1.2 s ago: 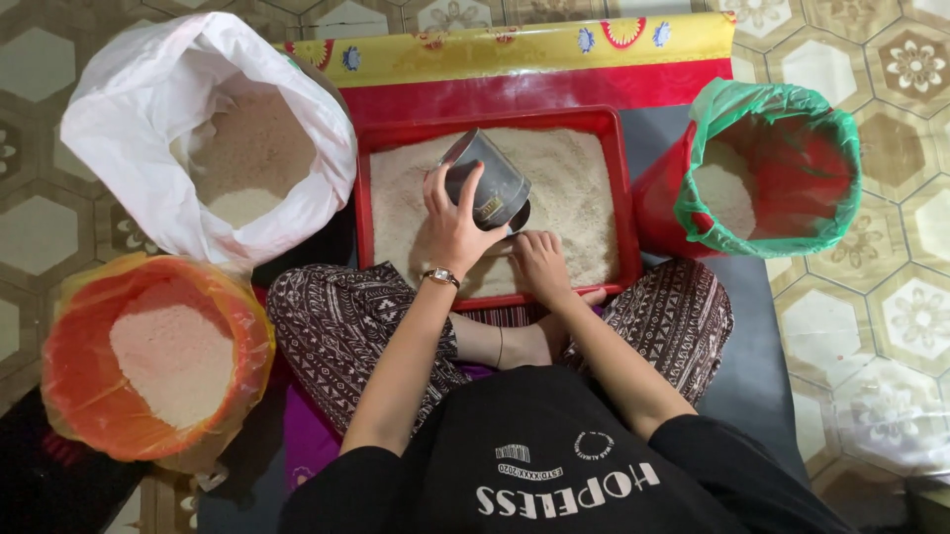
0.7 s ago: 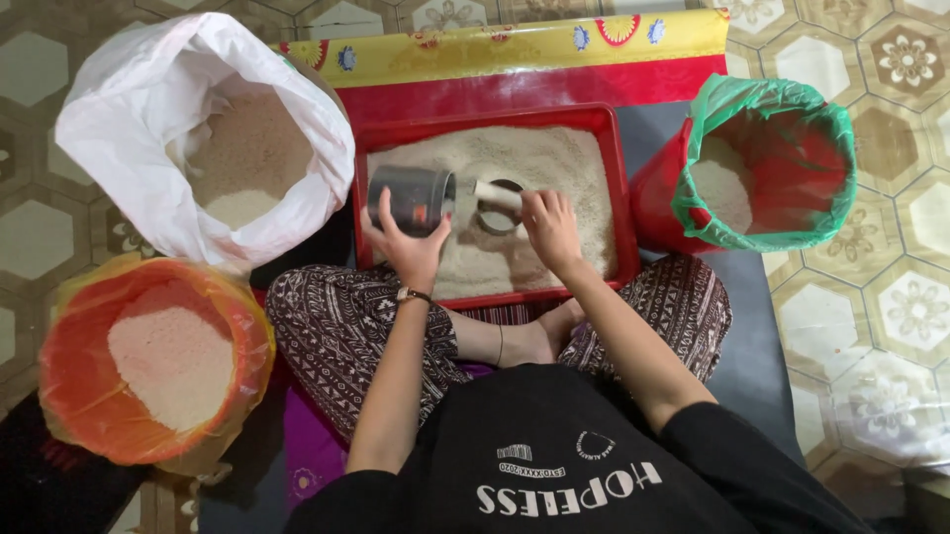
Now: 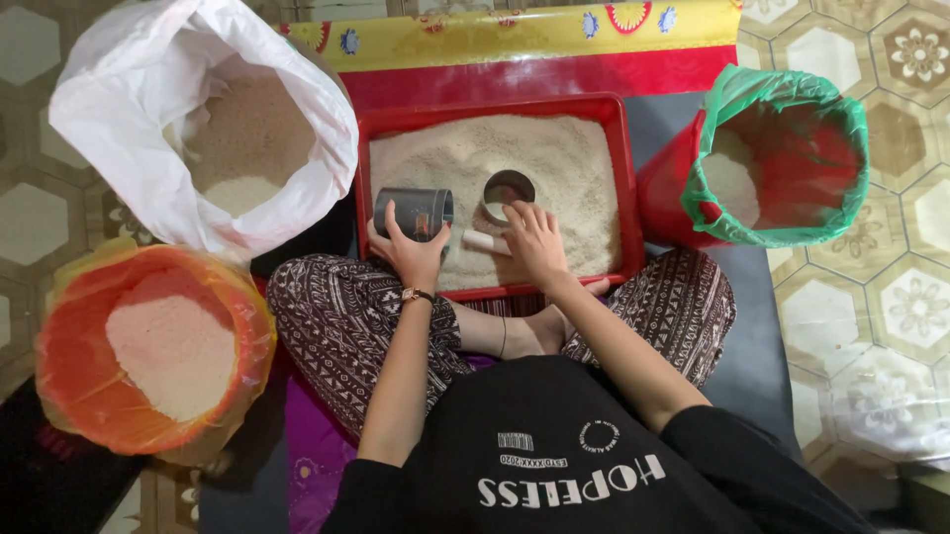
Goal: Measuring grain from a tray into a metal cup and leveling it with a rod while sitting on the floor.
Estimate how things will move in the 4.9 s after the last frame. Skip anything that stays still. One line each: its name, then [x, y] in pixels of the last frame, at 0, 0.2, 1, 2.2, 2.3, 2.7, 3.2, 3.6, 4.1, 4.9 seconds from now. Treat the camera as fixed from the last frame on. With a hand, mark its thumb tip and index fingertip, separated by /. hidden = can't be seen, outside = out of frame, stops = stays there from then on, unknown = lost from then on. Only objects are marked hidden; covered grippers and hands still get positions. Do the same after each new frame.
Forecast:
large dark grey metal can: [413, 214] [413, 216] [416, 218] [425, 192] [418, 198] [428, 182] [469, 168] [425, 178] [409, 218] [415, 220]
small metal measuring cup: [508, 196] [510, 198] [762, 127] [505, 187] [507, 184] [496, 200] [496, 200] [496, 200] [496, 200] [609, 156]
white leveling rod: [502, 248] [512, 247] [512, 247] [512, 247] [512, 247] [512, 247] [517, 246] [529, 190] [483, 217] [496, 254]
left hand: [451, 225]/[392, 202] [451, 227]/[393, 204] [447, 231]/[395, 203] [448, 199]/[391, 187] [435, 200]/[377, 195] [462, 198]/[395, 172] [493, 204]/[457, 153] [462, 202]/[398, 168] [448, 229]/[387, 206] [450, 234]/[393, 208]
right hand: [506, 233]/[502, 206] [499, 221]/[503, 224] [784, 140]/[767, 141] [517, 185]/[518, 193] [495, 200]/[498, 206] [479, 241]/[482, 219] [502, 255]/[507, 234] [515, 196]/[523, 173] [479, 220]/[476, 203] [619, 180]/[611, 170]

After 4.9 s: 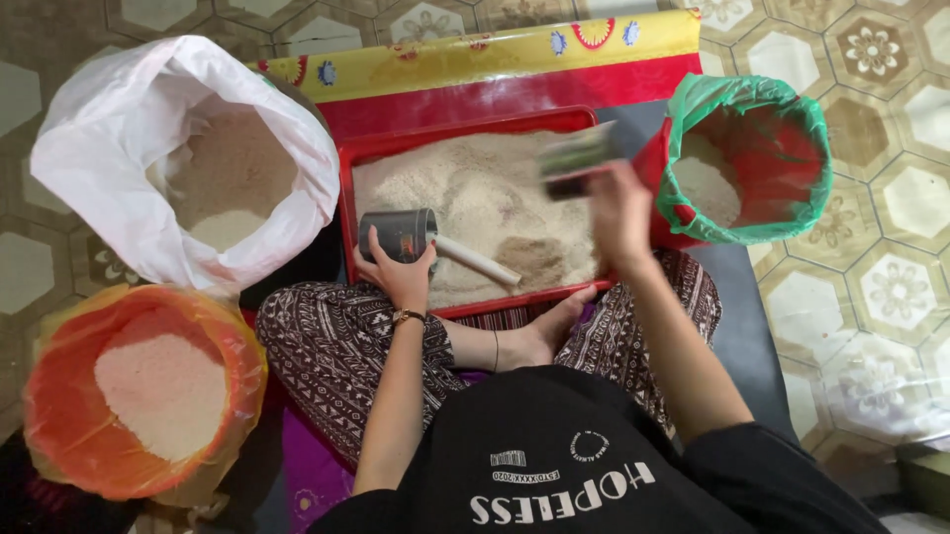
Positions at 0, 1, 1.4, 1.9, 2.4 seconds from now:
large dark grey metal can: [398, 236] [390, 192] [425, 198] [403, 214] [450, 183]
small metal measuring cup: [579, 160] [558, 193] [499, 208] [486, 215] [491, 214]
left hand: [434, 247]/[375, 225] [431, 209]/[372, 181] [455, 214]/[400, 186] [419, 217]/[358, 218] [484, 218]/[436, 169]
right hand: [592, 183]/[584, 173] [571, 188]/[570, 192] [522, 194]/[516, 195] [470, 238]/[479, 241] [477, 273]/[481, 254]

